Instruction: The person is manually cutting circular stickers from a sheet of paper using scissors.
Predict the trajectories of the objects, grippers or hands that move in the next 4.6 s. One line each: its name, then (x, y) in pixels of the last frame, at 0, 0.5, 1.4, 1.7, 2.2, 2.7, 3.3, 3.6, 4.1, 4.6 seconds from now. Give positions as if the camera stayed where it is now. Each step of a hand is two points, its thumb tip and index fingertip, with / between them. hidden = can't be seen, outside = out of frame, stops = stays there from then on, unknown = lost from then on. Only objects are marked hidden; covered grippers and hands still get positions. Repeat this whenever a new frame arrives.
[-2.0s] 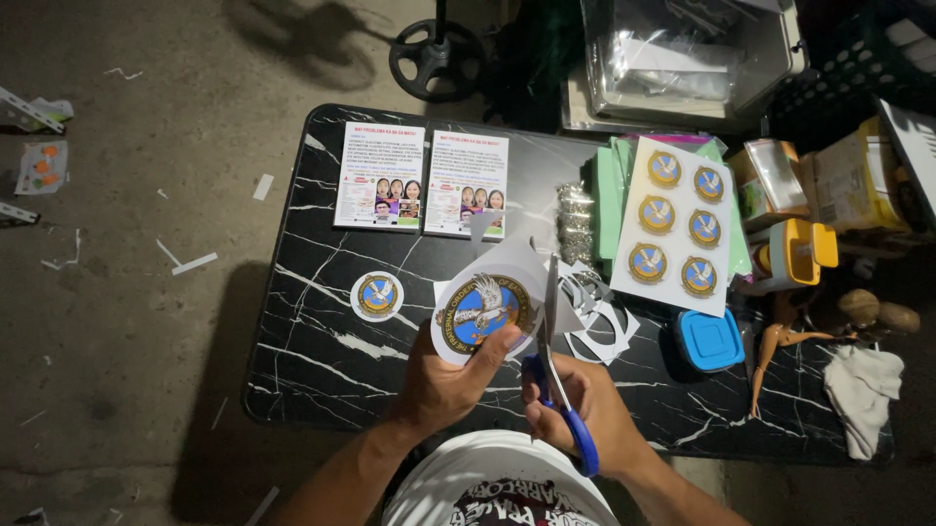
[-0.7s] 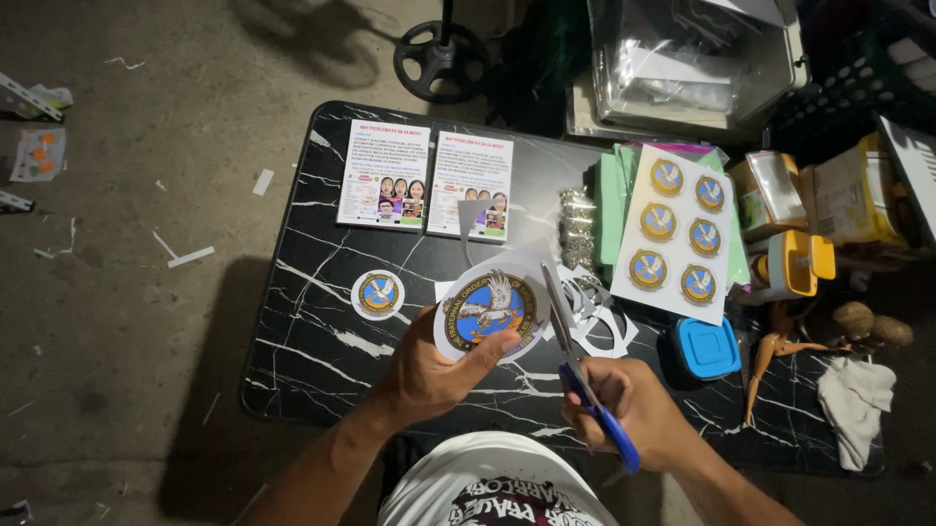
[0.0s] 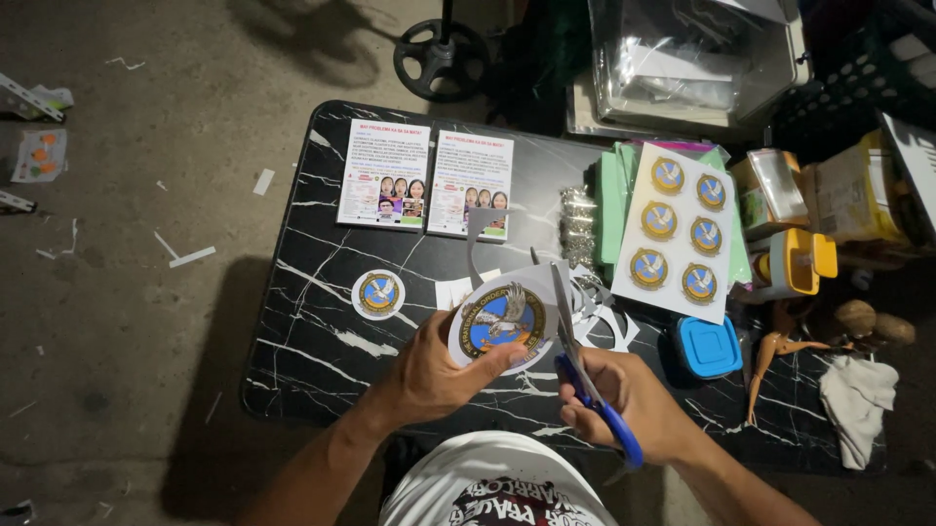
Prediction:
blue-handled scissors: (576, 361) (584, 364) (591, 368) (550, 364) (554, 360) (560, 364) (571, 367) (577, 367) (582, 367) (586, 364)
round eagle sticker: (500, 323) (501, 323) (504, 322) (492, 296) (500, 312) (498, 312) (499, 313) (499, 316) (505, 321) (514, 327)
left hand: (519, 357)/(519, 341) (516, 359)/(506, 334) (508, 365)/(520, 350) (509, 328)/(513, 320) (514, 331)/(511, 304) (512, 334)/(512, 302) (513, 339)/(510, 303) (510, 343)/(512, 312) (515, 348)/(519, 314) (524, 356)/(532, 324)
right hand: (566, 416)/(573, 403) (589, 423)/(592, 407) (596, 431)/(604, 410) (529, 418)/(535, 417) (531, 418)/(533, 399) (540, 415)/(549, 407) (561, 428)/(567, 411) (571, 425)/(579, 415) (575, 427)/(584, 417) (581, 425)/(585, 410)

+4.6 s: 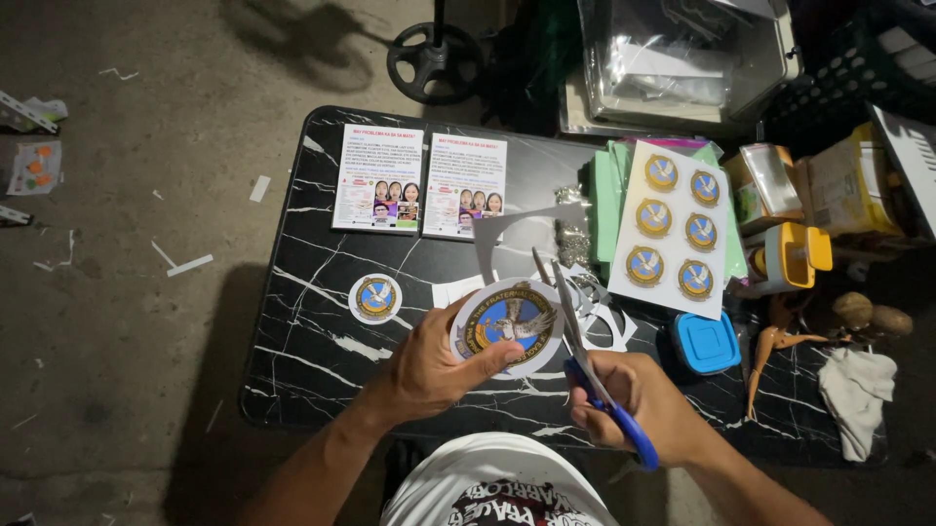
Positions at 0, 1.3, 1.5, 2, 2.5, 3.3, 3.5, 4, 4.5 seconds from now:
blue-handled scissors: (582, 361) (614, 372) (625, 371) (642, 366) (600, 359) (540, 370) stops
round eagle sticker: (509, 326) (534, 324) (563, 318) (594, 305) (493, 298) (364, 298) stops
left hand: (519, 354)/(527, 322) (531, 358)/(530, 338) (553, 351)/(551, 337) (584, 324)/(580, 313) (490, 311)/(491, 305) (425, 319)/(412, 290) (460, 330)/(443, 286) stops
right hand: (578, 422)/(582, 406) (616, 434)/(636, 417) (626, 426)/(644, 417) (631, 397)/(644, 405) (583, 381)/(590, 388) (526, 390)/(542, 391) stops

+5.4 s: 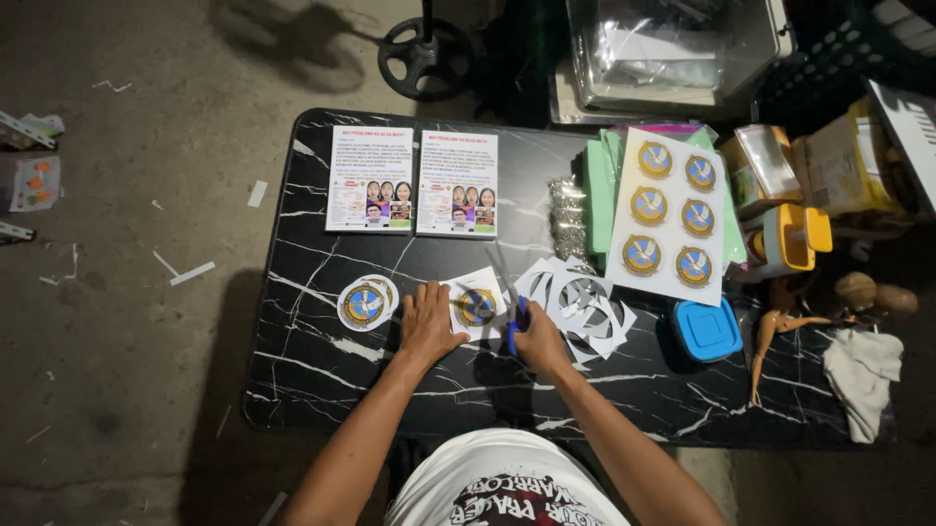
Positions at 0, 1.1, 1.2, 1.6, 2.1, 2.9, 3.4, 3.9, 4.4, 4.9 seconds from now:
blue-handled scissors: (513, 300) (558, 278) (572, 292) (537, 381) (543, 376) (557, 370) (559, 376) (564, 374) (570, 374) (576, 374)
eagle sticker on square paper: (475, 305) (491, 321) (478, 300) (474, 291) (489, 307) (504, 320) stops
left hand: (466, 337)/(447, 289) (493, 333)/(495, 325) (485, 318)/(487, 311) (490, 312)/(497, 302) (507, 330)/(509, 326) (523, 346)/(523, 339) (524, 346)/(521, 338) (521, 348)/(521, 336) (520, 351)/(520, 328) (516, 351)/(514, 326)
right hand: (507, 328)/(520, 313) (528, 300)/(543, 291) (537, 316)/(554, 307) (512, 429)/(517, 400) (516, 423)/(510, 378) (527, 420)/(521, 384) (529, 416)/(520, 384) (535, 415)/(525, 385) (546, 419)/(555, 415) (566, 427)/(572, 418)

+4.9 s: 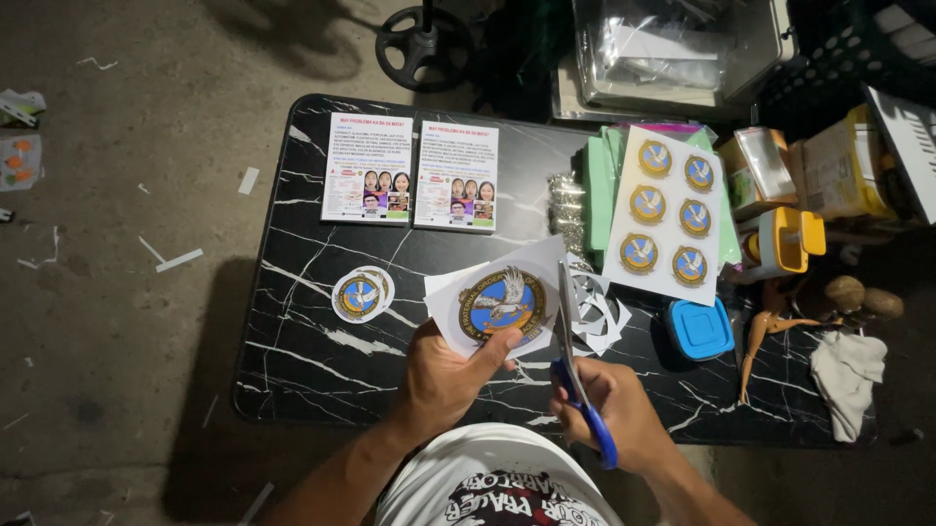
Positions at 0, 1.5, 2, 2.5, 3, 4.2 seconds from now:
blue-handled scissors: (570, 361) (546, 365) (553, 362) (560, 361) (565, 361) (548, 363)
right hand: (560, 413)/(566, 405) (516, 417)/(522, 405) (529, 407)/(531, 399) (539, 410)/(547, 402) (554, 417)/(561, 407) (524, 415)/(526, 400)

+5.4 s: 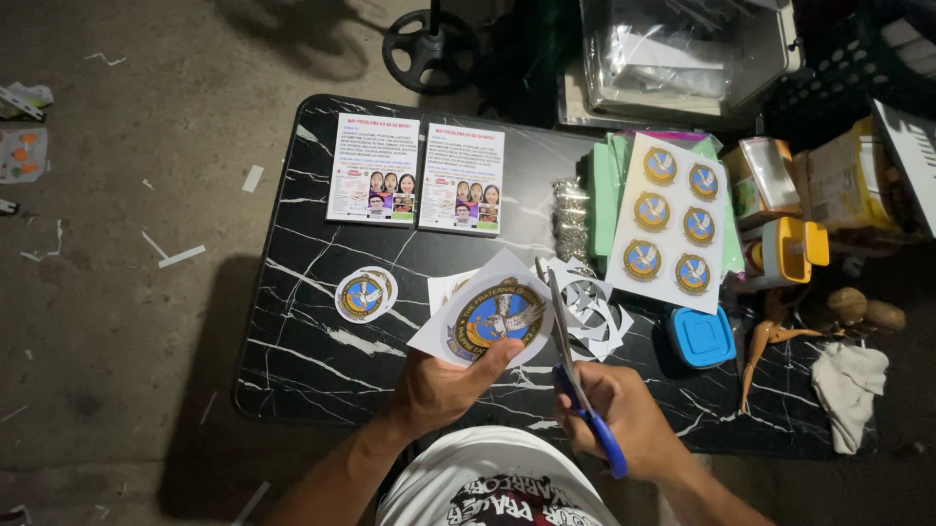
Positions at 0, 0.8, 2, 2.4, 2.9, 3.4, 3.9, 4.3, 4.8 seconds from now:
blue-handled scissors: (570, 368) (575, 362) (601, 367) (611, 368) (555, 362) (540, 366) (548, 360) (555, 362) (566, 364)
eagle sticker on square paper: (497, 320) (506, 326) (507, 334) (509, 337) (498, 300) (488, 312) stops
left hand: (515, 347)/(507, 303) (522, 357)/(522, 317) (519, 368)/(522, 324) (519, 370)/(519, 327) (517, 372)/(507, 318) (516, 336)/(511, 317) (520, 340)/(514, 318) stops
right hand: (568, 425)/(567, 412) (567, 422)/(570, 404) (607, 429)/(621, 409) (619, 426)/(634, 410) (535, 412)/(539, 405) (514, 415)/(518, 405) (523, 412)/(531, 402) (535, 414)/(542, 405) (557, 423)/(560, 407)

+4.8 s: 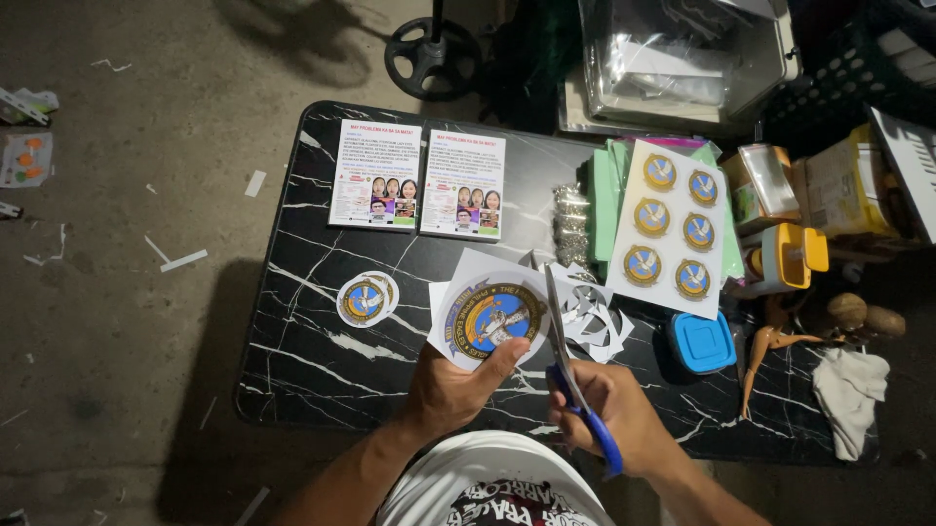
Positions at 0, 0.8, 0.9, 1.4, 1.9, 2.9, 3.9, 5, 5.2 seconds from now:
blue-handled scissors: (566, 367) (581, 370) (579, 364) (584, 366) (596, 372) (611, 377) (543, 366) (562, 371) (565, 371)
eagle sticker on square paper: (493, 319) (499, 326) (503, 331) (503, 331) (504, 336) (501, 344) (493, 321) stops
left hand: (522, 349)/(515, 321) (519, 362)/(515, 329) (524, 363)/(519, 321) (525, 367)/(519, 322) (523, 370)/(524, 330) (513, 383)/(520, 351) (520, 344)/(514, 325) stops
right hand: (557, 426)/(561, 410) (574, 423)/(585, 414) (572, 424)/(579, 409) (583, 430)/(587, 410) (593, 432)/(607, 413) (626, 434)/(638, 421) (527, 423)/(523, 406) (554, 427)/(561, 415) (561, 429)/(565, 419)

